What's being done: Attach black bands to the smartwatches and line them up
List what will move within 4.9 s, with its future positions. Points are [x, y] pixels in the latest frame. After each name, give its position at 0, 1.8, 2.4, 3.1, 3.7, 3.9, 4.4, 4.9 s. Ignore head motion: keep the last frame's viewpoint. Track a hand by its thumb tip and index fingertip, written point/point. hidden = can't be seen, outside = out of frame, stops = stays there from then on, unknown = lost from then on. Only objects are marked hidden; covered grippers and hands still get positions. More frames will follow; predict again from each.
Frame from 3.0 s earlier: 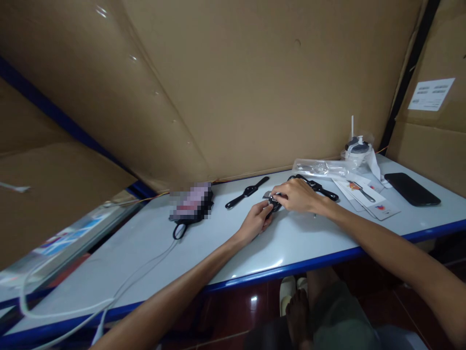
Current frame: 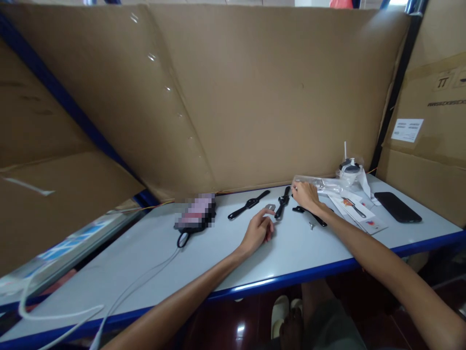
black watch-like strap piece: [250, 203] [245, 201] [246, 203] [244, 200] [260, 205] [264, 206] [264, 207] [269, 210]
left hand: [272, 217]/[275, 216] [248, 207]/[245, 205] [250, 207]/[247, 206] [251, 206]/[248, 203] [263, 206]/[261, 214] [265, 206]/[263, 216] [266, 206]/[264, 218] [270, 210]/[269, 221]
right hand: [294, 188]/[294, 190] [284, 222]/[280, 224] [283, 211]/[288, 215] [270, 214]/[273, 210] [274, 208]/[282, 208] [273, 207]/[280, 210] [270, 212]/[280, 214] [272, 212]/[278, 213]

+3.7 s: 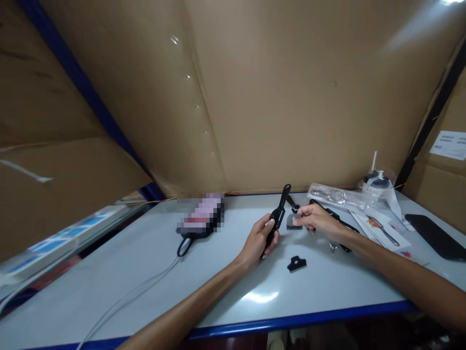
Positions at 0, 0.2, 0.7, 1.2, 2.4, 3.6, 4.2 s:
black watch-like strap piece: [277, 218] [281, 219] [281, 222] [287, 226] [287, 225] [290, 227] [289, 234]
small gray metal plate: [293, 222] [294, 223] [289, 227] [285, 223] [284, 222] [287, 225] hidden
small black plastic clip: [296, 263] [296, 263] [296, 263] [296, 263] [303, 269] [306, 232] [295, 236]
left hand: [280, 219]/[275, 227] [282, 219]/[278, 230] [283, 220]/[279, 232] [288, 225]/[284, 237] [286, 224]/[282, 236] [289, 226]/[282, 239] [290, 228]/[283, 244]
right hand: [291, 223]/[300, 222] [290, 220]/[297, 224] [287, 227]/[298, 230] [289, 226]/[295, 228] [297, 270]/[292, 259] [301, 228]/[299, 226] [291, 220]/[291, 223]

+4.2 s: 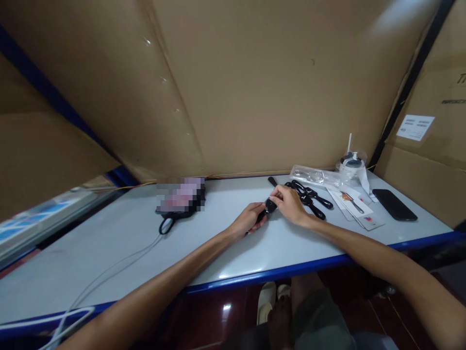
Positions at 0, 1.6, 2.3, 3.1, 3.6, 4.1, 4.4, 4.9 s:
black watch-like strap piece: [269, 207] [268, 201] [265, 198] [265, 198] [267, 199] [267, 199] [264, 200] [265, 206]
small black plastic clip: [271, 204] [268, 200] [264, 197] [264, 197] [266, 198] [266, 198] [264, 199] hidden
small silver screw: [310, 219] [310, 219] [310, 219] [310, 219] [311, 221] [298, 211] [268, 190] [262, 201]

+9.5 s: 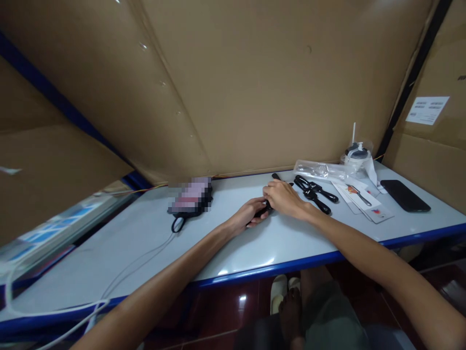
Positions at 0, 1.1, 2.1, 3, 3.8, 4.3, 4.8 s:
black watch-like strap piece: [267, 206] [265, 207] [270, 201] [267, 196] stops
left hand: [267, 208]/[269, 205] [267, 205]/[269, 204] [267, 207]/[272, 202] [268, 199]/[268, 197] [271, 199]/[267, 202] stops
right hand: [270, 194]/[266, 198] [262, 197]/[266, 201] [272, 184]/[278, 192] [274, 199]/[274, 201] [275, 197]/[277, 201] [271, 192]/[274, 195] [269, 198]/[264, 200]

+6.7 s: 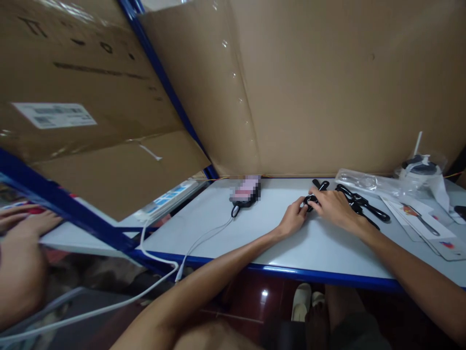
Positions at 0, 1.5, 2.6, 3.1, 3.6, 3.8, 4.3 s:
left hand: [310, 206]/[312, 204] [314, 204]/[309, 212] [312, 203]/[305, 208] [311, 202]/[304, 209] [310, 201]/[304, 209] [309, 200]/[301, 207] [314, 205]/[305, 210]
right hand: [312, 202]/[311, 196] [307, 192]/[315, 204] [313, 202]/[311, 203] [312, 201]/[311, 204] [308, 204]/[309, 206] [308, 203]/[309, 206] [308, 203]/[308, 199]

